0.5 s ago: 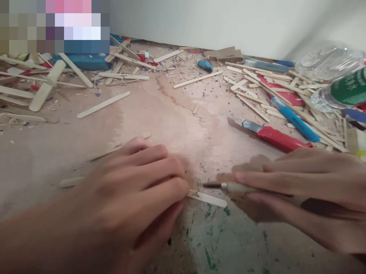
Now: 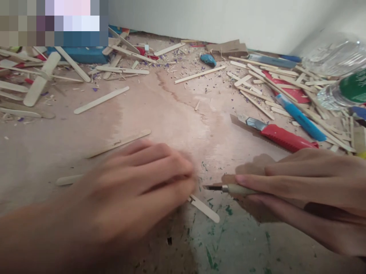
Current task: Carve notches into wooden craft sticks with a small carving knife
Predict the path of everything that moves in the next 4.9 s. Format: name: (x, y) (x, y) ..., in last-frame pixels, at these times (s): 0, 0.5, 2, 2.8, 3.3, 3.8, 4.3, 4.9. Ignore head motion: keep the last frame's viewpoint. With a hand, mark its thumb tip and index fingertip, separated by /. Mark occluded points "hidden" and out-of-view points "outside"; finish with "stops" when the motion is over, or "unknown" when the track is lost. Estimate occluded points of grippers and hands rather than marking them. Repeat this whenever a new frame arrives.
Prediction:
small carving knife with pale green grip: (241, 190) (239, 194) (230, 199) stops
left hand: (175, 193)/(193, 201) (177, 186)/(180, 207) (172, 180)/(175, 210) (171, 179)/(177, 207) (168, 179)/(174, 209) (168, 182)/(172, 213) (169, 181)/(173, 211) (169, 185)/(171, 214)
right hand: (254, 190)/(227, 189) (259, 191)/(229, 190) (247, 205)/(212, 187) (251, 202)/(212, 186) (251, 203)/(215, 188) (254, 200)/(215, 189) (249, 199)/(213, 185) (249, 197)/(212, 184)

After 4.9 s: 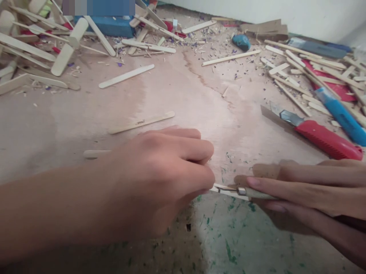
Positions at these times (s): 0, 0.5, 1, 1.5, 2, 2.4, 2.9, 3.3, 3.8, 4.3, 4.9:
small carving knife with pale green grip: (257, 194) (253, 199) (253, 197) (253, 198) (252, 199) (250, 195) (253, 194) (251, 193) (254, 191) (251, 193) (252, 189)
left hand: (192, 172)/(190, 202) (191, 167)/(195, 199) (193, 167)/(192, 200) (196, 167)/(192, 202) (191, 165)/(192, 199) (187, 169)/(189, 203) (189, 169)/(190, 202) (190, 168)/(191, 201) (189, 168)/(190, 201) (191, 169)/(190, 201) (201, 169)/(191, 198)
right hand: (277, 197)/(241, 177) (290, 212)/(254, 191) (289, 208)/(242, 187) (271, 209)/(232, 181) (291, 219)/(241, 190) (301, 226)/(246, 188) (275, 194)/(236, 183) (278, 204)/(233, 181) (279, 194)/(236, 181) (275, 196)/(233, 183) (270, 194)/(237, 180)

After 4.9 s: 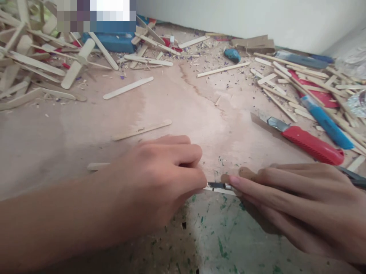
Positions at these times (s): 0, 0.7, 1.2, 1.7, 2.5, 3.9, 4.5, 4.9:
small carving knife with pale green grip: (241, 190) (246, 196) (240, 193) (240, 194) (241, 194) (235, 194) stops
notched wooden craft stick: (212, 187) (215, 190) (214, 189) (212, 188) (206, 188) (203, 186) stops
left hand: (195, 172)/(187, 198) (194, 211)/(206, 194) (191, 209)/(202, 196) (186, 204)/(200, 192) (206, 213)/(216, 166) (204, 211)/(213, 160) stops
right hand: (257, 193)/(228, 181) (260, 202)/(234, 187) (249, 199)/(230, 186) (252, 203)/(233, 188) (248, 199)/(230, 187) (248, 199)/(225, 187) stops

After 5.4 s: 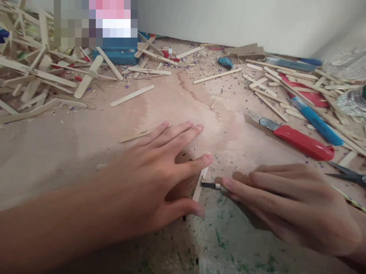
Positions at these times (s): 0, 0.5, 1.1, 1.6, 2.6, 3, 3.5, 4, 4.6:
small carving knife with pale green grip: (230, 190) (229, 189) (236, 182) (234, 179) (238, 179) (236, 182) (237, 179) (238, 179) (235, 181)
left hand: (203, 206)/(210, 159) (203, 207)/(210, 159) (199, 197)/(204, 160) (198, 203)/(205, 161) (199, 205)/(205, 161) (202, 204)/(205, 159) (205, 189)/(204, 164) (189, 162)/(190, 179) (193, 162)/(194, 178)
right hand: (242, 191)/(221, 181) (240, 192)/(221, 181) (242, 184)/(224, 172) (240, 182)/(226, 173) (244, 185)/(229, 174) (242, 185)/(226, 174) (243, 183)/(226, 171) (250, 182)/(227, 173) (245, 185)/(224, 175)

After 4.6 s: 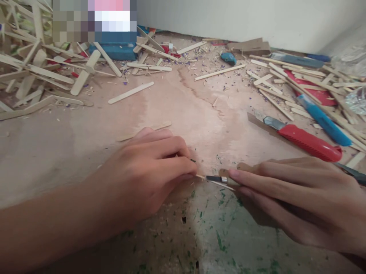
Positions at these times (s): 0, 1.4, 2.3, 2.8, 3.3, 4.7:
small carving knife with pale green grip: (237, 183) (238, 184) (235, 184) (237, 181) (234, 179) (226, 177)
left hand: (193, 164)/(194, 179) (195, 164)/(190, 180) (195, 165)/(188, 182) (190, 163)/(184, 181) stops
right hand: (247, 187)/(225, 177) (248, 186)/(227, 179) (243, 187)/(224, 178) (245, 186)/(229, 177) (240, 183)/(222, 174) (230, 184)/(216, 170)

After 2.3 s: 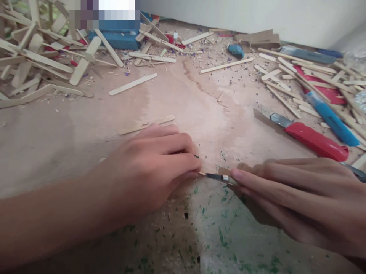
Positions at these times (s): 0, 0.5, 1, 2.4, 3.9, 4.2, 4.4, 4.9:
small carving knife with pale green grip: (239, 182) (241, 179) (238, 177) (230, 175) hidden (265, 170) (256, 188) (248, 186)
notched wooden craft stick: (208, 175) (208, 174) (208, 174) (208, 174) (214, 181) (208, 182) stops
left hand: (200, 161)/(191, 178) (194, 159)/(187, 177) (197, 157)/(188, 177) (196, 160)/(187, 178) (189, 167)/(193, 187) (183, 172)/(188, 188) (188, 172)/(185, 190) (194, 173)/(190, 192)
right hand: (247, 185)/(228, 176) (250, 184)/(233, 175) (245, 181)/(226, 171) (234, 182)/(220, 167) unknown

